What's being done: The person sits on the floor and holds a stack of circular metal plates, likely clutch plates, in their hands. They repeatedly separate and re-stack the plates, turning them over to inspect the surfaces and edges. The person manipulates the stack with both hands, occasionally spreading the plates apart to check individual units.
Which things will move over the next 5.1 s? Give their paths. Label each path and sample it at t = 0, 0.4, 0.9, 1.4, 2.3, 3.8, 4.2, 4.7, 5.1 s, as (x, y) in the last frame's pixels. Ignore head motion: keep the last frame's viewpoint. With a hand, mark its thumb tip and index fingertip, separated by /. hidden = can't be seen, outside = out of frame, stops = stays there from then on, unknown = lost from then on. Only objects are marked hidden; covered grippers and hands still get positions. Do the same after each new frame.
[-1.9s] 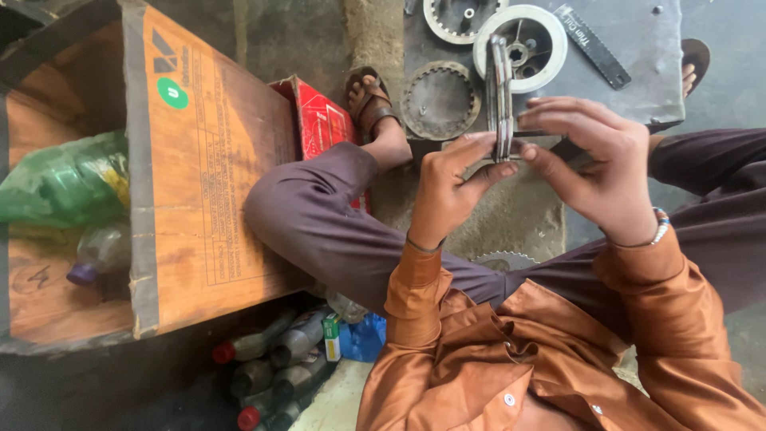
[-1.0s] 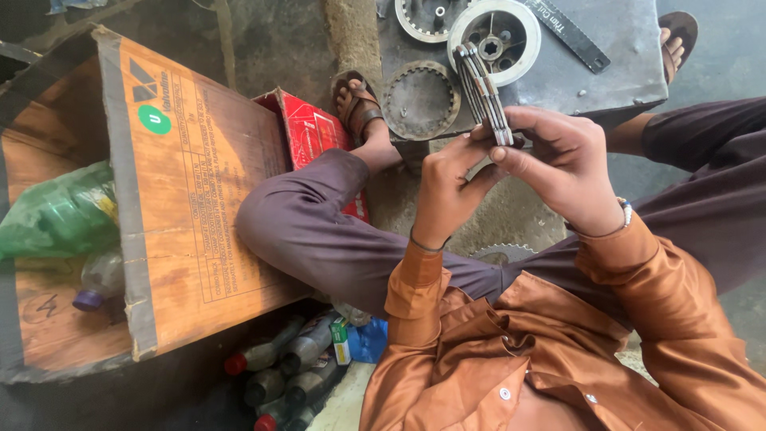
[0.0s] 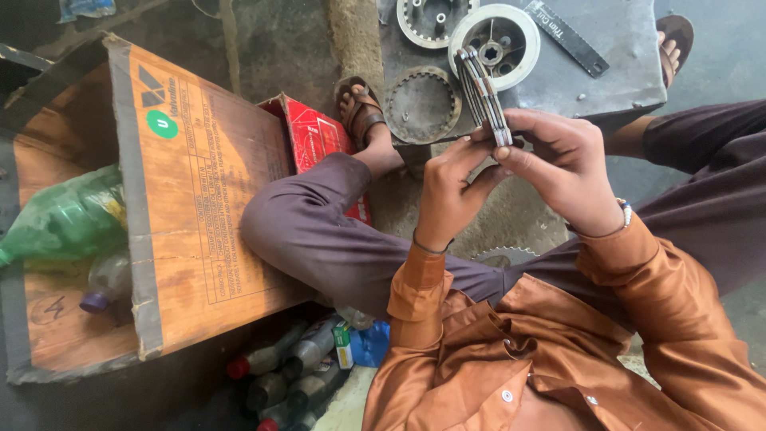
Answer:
stack of metal clutch plates: (485, 99) (485, 100) (485, 101) (486, 101) (470, 106) (453, 111) (453, 109) (454, 108) (438, 108)
left hand: (507, 168)/(503, 143) (508, 168)/(500, 146) (510, 170)/(504, 145) (512, 173)/(505, 147) (457, 168)/(452, 125) (464, 159)/(468, 144) (466, 157)/(466, 142) (462, 166)/(464, 147) (474, 159)/(469, 141)
right hand: (500, 150)/(490, 123) (507, 152)/(497, 120) (511, 157)/(495, 125) (521, 157)/(498, 125) (479, 184)/(474, 145) (467, 184)/(466, 148) (467, 185)/(464, 146) (467, 183)/(466, 150) (482, 176)/(476, 154)

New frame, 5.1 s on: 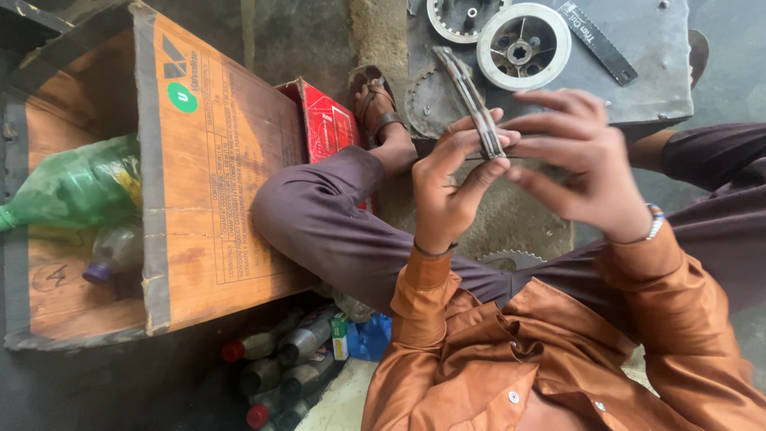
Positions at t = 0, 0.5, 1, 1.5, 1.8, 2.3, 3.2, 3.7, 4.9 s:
stack of metal clutch plates: (473, 103) (518, 98) (522, 91) (520, 95) (519, 99) (517, 100) (528, 101) (526, 97) (486, 117)
left hand: (505, 157)/(502, 139) (528, 167)/(524, 142) (530, 165)/(533, 131) (533, 167)/(531, 134) (534, 169)/(532, 136) (537, 170)/(531, 140) (539, 171)/(543, 144) (524, 175)/(523, 140) (485, 166)/(481, 144)
right hand: (510, 175)/(507, 152) (534, 155)/(547, 101) (531, 156)/(544, 107) (531, 157)/(545, 110) (534, 153)/(545, 111) (536, 153)/(543, 110) (559, 161)/(553, 112) (528, 174)/(521, 133) (491, 198)/(490, 161)

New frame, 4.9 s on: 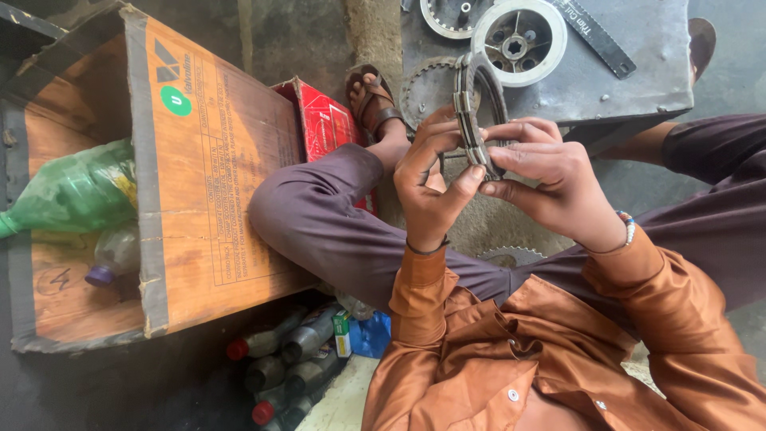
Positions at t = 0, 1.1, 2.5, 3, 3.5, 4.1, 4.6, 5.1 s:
stack of metal clutch plates: (480, 115) (481, 113) (524, 93) (522, 89) (525, 90) (522, 92) (530, 91) (506, 103)
left hand: (479, 164)/(474, 142) (480, 168)/(473, 146) (519, 158)/(515, 125) (527, 162)/(526, 133) (529, 161)/(528, 134) (530, 164)/(527, 133) (534, 171)/(532, 140) (483, 157)/(484, 114)
right hand: (486, 196)/(484, 159) (484, 194)/(486, 158) (523, 142)/(542, 74) (525, 142)/(529, 99) (524, 150)/(535, 98) (534, 148)/(533, 99) (539, 149)/(531, 116) (512, 173)/(510, 133)

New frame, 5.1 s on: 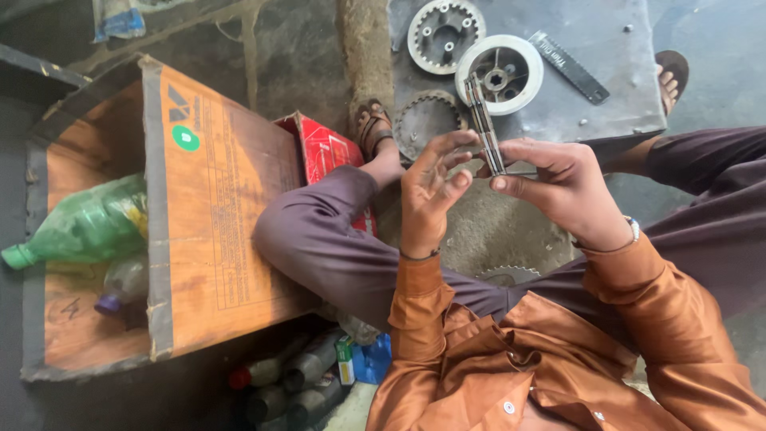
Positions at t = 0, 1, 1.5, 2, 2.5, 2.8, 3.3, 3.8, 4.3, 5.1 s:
stack of metal clutch plates: (485, 125) (462, 137) (462, 136) (463, 133) (463, 134) (462, 133) (462, 135) (461, 136) (461, 135) (453, 135)
left hand: (467, 173)/(466, 135) (472, 180)/(466, 153) (471, 176)/(462, 148) (471, 172)/(466, 153) (473, 173)/(464, 142) (471, 171)/(464, 144) (468, 173)/(461, 144) (470, 173)/(461, 147) (472, 171)/(458, 136) (467, 169)/(461, 143)
right hand: (496, 187)/(491, 150) (483, 199)/(477, 168) (480, 199)/(475, 166) (477, 196)/(474, 166) (475, 197)/(472, 166) (474, 199)/(471, 166) (473, 200)/(472, 169) (473, 199)/(472, 168) (473, 200)/(472, 167) (470, 199)/(466, 166)

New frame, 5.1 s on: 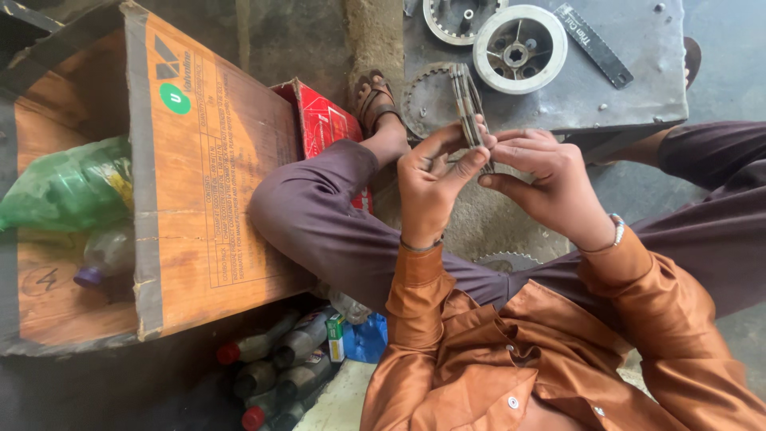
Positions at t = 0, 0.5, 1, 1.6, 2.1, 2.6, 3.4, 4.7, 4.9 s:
stack of metal clutch plates: (470, 115) (521, 102) (524, 97) (519, 100) (517, 101) (494, 96) (498, 104) (507, 107) (508, 106)
left hand: (483, 153)/(477, 125) (525, 164)/(519, 136) (531, 162)/(528, 134) (531, 159)/(528, 131) (537, 163)/(530, 134) (520, 169)/(512, 142) (514, 167)/(506, 140) (524, 173)/(519, 146) (524, 173)/(520, 146)
right hand: (483, 185)/(481, 150) (535, 140)/(528, 97) (529, 150)/(531, 103) (528, 154)/(529, 105) (533, 146)/(527, 105) (519, 151)/(510, 116) (518, 152)/(510, 112) (525, 161)/(522, 113) (532, 159)/(522, 112)

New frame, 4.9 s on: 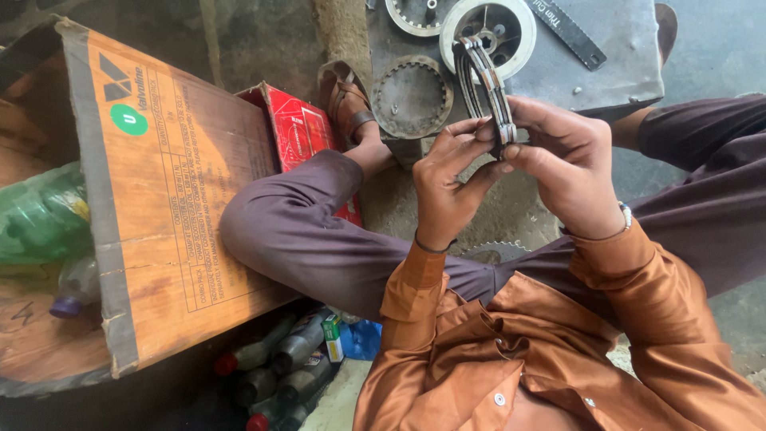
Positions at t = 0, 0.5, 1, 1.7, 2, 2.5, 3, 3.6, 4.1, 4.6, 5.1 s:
right hand: (514, 149)/(500, 100) (517, 145)/(500, 103) (519, 145)/(503, 106) (558, 134)/(516, 106) (536, 135)/(517, 121) (524, 154)/(506, 119) (515, 160)/(505, 107) (513, 152)/(505, 101) (532, 135)/(510, 127) (537, 145)/(511, 115) (512, 163)/(503, 109)

